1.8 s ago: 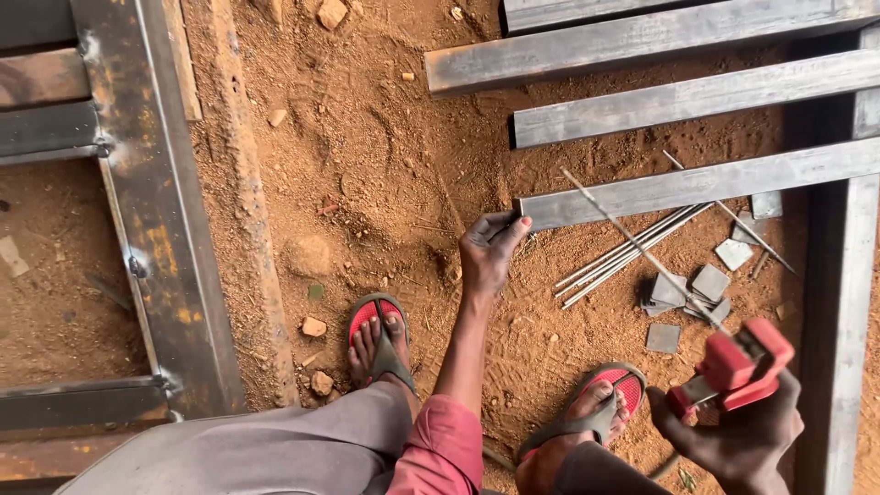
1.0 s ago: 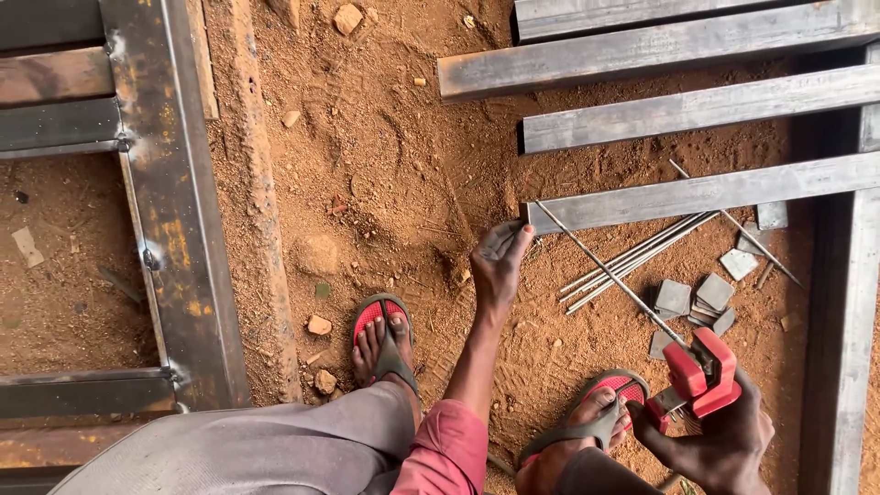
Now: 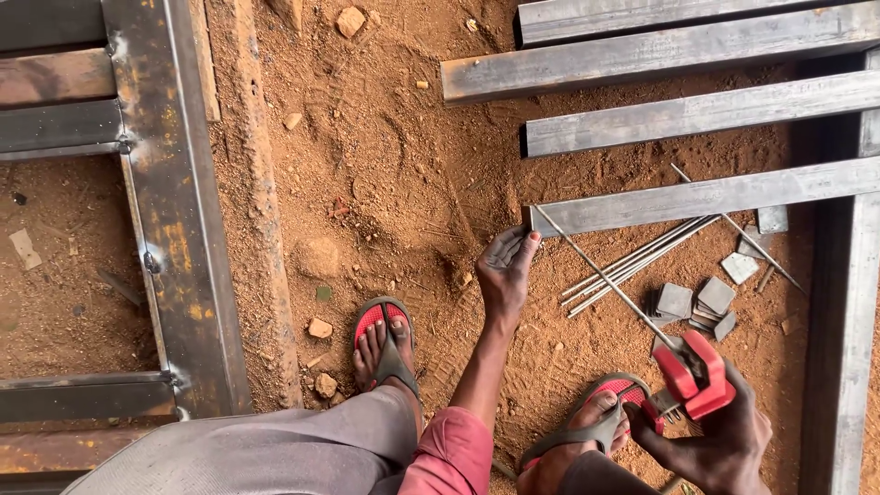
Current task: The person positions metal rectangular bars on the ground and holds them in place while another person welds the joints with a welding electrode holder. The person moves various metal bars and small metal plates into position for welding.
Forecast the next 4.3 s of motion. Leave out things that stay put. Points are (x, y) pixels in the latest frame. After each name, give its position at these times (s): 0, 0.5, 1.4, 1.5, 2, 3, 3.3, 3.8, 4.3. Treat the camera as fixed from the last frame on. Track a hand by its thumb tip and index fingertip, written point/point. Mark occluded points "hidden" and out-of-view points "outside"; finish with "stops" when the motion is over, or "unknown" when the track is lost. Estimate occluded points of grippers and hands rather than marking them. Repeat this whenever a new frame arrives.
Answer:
red welding electrode holder with rod: (692, 378) (694, 376) (694, 372) (693, 369) (692, 358) (715, 418) (707, 392) (698, 379) (694, 380)
small square metal cap plate: (528, 220) (530, 217) (532, 215) (535, 215) (542, 213) (558, 208) (573, 207) stops
left hand: (532, 238)/(528, 231) (533, 234)/(532, 229) (536, 234)/(533, 228) (536, 231)/(534, 226) (529, 230)/(520, 216) (514, 198)/(532, 213) (519, 195)/(537, 216) stops
right hand: (629, 406)/(704, 342) (632, 408)/(705, 344) (634, 408)/(703, 339) (634, 405)/(702, 336) (629, 395)/(689, 321) (701, 445)/(705, 389) (685, 407)/(689, 370) (678, 398)/(680, 364) (673, 399)/(673, 365)

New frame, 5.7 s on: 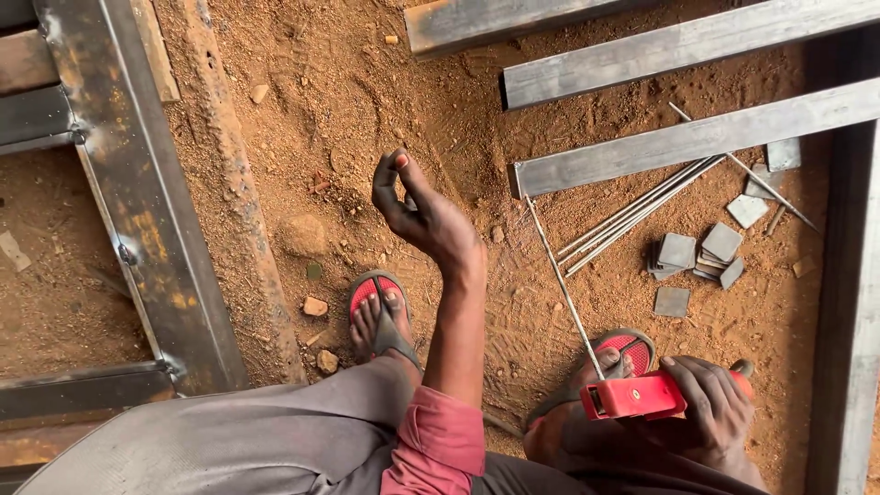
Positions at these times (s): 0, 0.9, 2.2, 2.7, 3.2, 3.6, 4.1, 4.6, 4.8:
red welding electrode holder with rod: (653, 395) (653, 393) hidden (741, 319) (686, 295) (684, 296) (678, 295) stops
gray square steel tube: (697, 140) (697, 140) (768, 116) (724, 119) (698, 123) stops
small square metal cap plate: (513, 180) hidden (546, 169) (533, 166) (535, 173) hidden hidden hidden hidden
left hand: (400, 163)/(396, 151) (408, 166)/(403, 155) (661, 155)/(654, 129) (635, 146)/(646, 109) (635, 158)/(641, 120) (635, 165)/(638, 120) (637, 167)/(641, 118) (645, 168)/(649, 111) (643, 164)/(646, 120)

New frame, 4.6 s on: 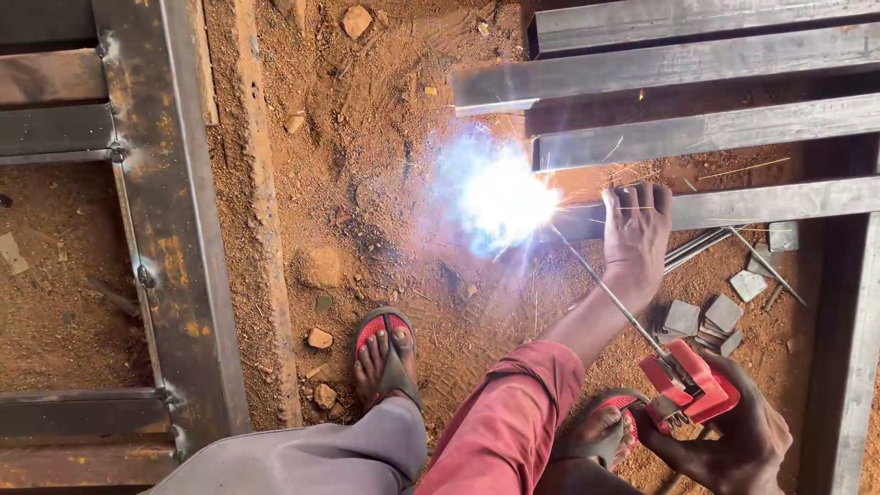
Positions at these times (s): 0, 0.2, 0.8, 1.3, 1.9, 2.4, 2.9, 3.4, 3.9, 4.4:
red welding electrode holder with rod: (690, 388) (689, 389) (726, 405) (858, 415) (765, 363) (743, 345) (736, 338) (735, 338) (755, 356) (740, 345)
gray square steel tube: (710, 209) (710, 209) (710, 209) (744, 196) (743, 195) (748, 183) (740, 184) stops
small square metal cap plate: hidden hidden (546, 219) (543, 213) (553, 219) (553, 202) stops
left hand: (649, 235)/(656, 180) (646, 230)/(653, 188) (642, 222)/(664, 176) (651, 211)/(654, 193) (685, 196)/(693, 163) (676, 194)/(696, 148) (678, 206)/(696, 154) (686, 209)/(697, 156) (683, 213)/(694, 160) (678, 193)/(685, 166)
right hand: (632, 411)/(694, 345) (632, 414)/(701, 348) (662, 419)/(727, 367) (738, 427)/(809, 397) (694, 393)/(772, 318) (681, 386)/(749, 309) (676, 379)/(743, 301) (673, 380)/(737, 299) (670, 390)/(727, 315) (677, 385)/(738, 309)

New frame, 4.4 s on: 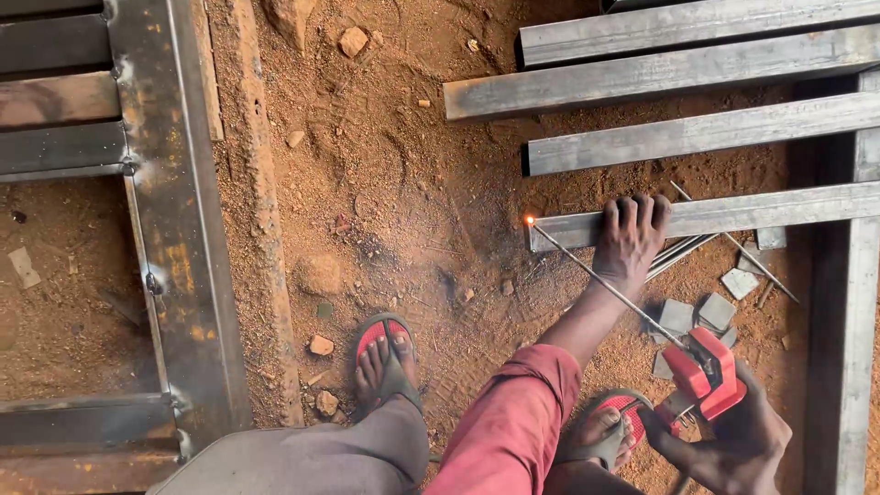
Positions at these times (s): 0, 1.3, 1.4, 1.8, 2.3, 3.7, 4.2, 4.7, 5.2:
red welding electrode holder with rod: (704, 375) (693, 362) (693, 360) (693, 364) (689, 373) (690, 365) (675, 360) (684, 363) (671, 356)
right hand: (645, 416)/(701, 338) (641, 407)/(685, 322) (642, 407)/(686, 323) (643, 408)/(688, 327) (642, 410)/(699, 339) (635, 403)/(691, 330) (628, 399)/(681, 324) stops

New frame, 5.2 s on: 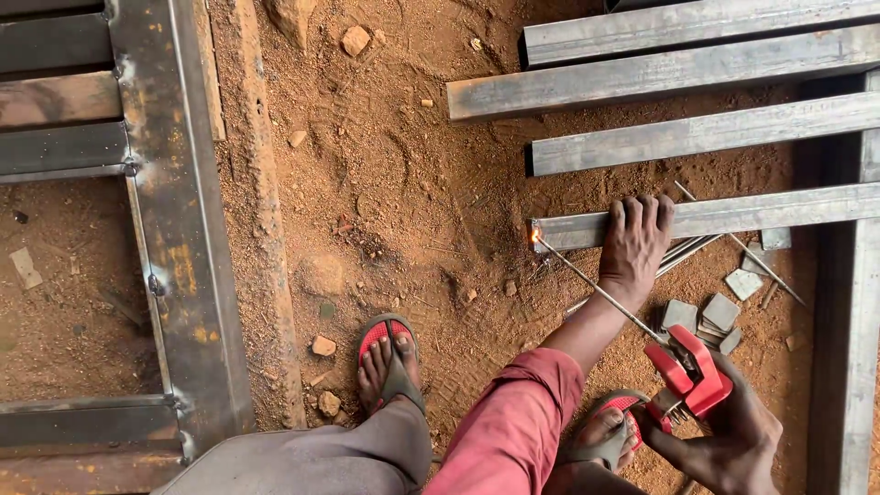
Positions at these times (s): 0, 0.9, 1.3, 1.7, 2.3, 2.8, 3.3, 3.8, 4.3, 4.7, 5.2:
red welding electrode holder with rod: (687, 375) (704, 386) (790, 412) (783, 420) (687, 377) (670, 358) (670, 362) (670, 364) (663, 353) (748, 380) (681, 353)
gray square steel tube: (707, 217) (707, 217) (715, 215) (704, 205) (701, 207) (701, 206) (701, 206) (701, 206) (701, 206) (696, 190) (701, 191)
small square metal cap plate: (531, 235) (531, 235) (524, 235) (520, 228) (521, 225) hidden hidden hidden hidden (510, 219) (512, 214)
left hand: (650, 225)/(656, 193) (642, 224)/(652, 195) (642, 218)/(635, 207) (639, 217)/(659, 178) (651, 228)/(659, 175) (653, 229)/(664, 176) (651, 233)/(663, 179) (649, 238)/(661, 183) (645, 229)/(656, 176) (635, 203)/(633, 174) (627, 214)/(640, 161)
right hand: (640, 414)/(695, 343) (646, 417)/(709, 350) (680, 443)/(713, 417) (690, 454)/(737, 435) (631, 410)/(692, 341) (621, 401)/(680, 336) (621, 405)/(676, 337) (620, 406)/(670, 330) (613, 394)/(664, 318) (657, 395)/(736, 341) (628, 390)/(689, 323)

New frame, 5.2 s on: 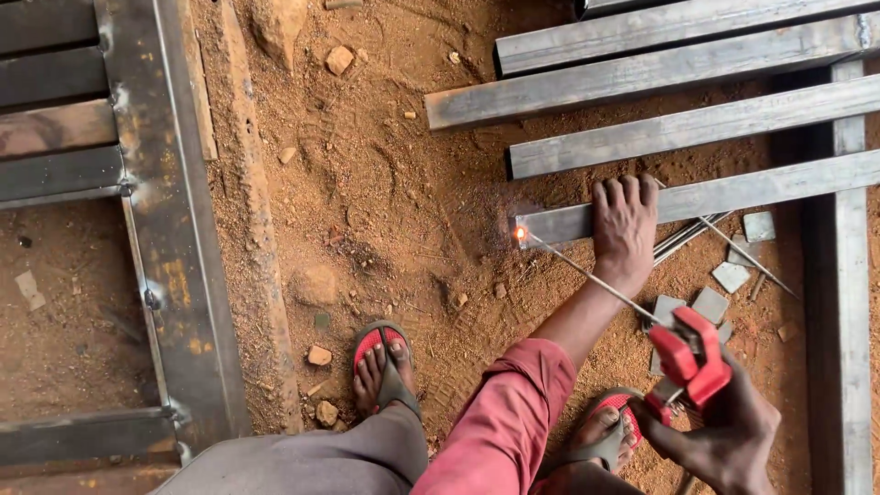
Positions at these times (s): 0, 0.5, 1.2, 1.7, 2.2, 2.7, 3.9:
red welding electrode holder with rod: (689, 360) (670, 356) (679, 359) (669, 357) (669, 351) (668, 351) (867, 423)
gray square steel tube: (698, 199) (688, 202) (692, 211) (692, 211) (692, 211) (692, 211) (744, 190)
left hand: (628, 226)/(636, 174) (634, 227)/(643, 176) (644, 237)/(649, 185) (645, 229)/(647, 185) (641, 236)/(648, 184) (643, 231)/(645, 184) (620, 222)/(628, 191)
right hand: (639, 401)/(694, 330) (626, 400)/(672, 329) (632, 402)/(684, 329) (627, 401)/(675, 336) (628, 394)/(678, 325) (626, 393)/(674, 328) (756, 408)/(844, 397)

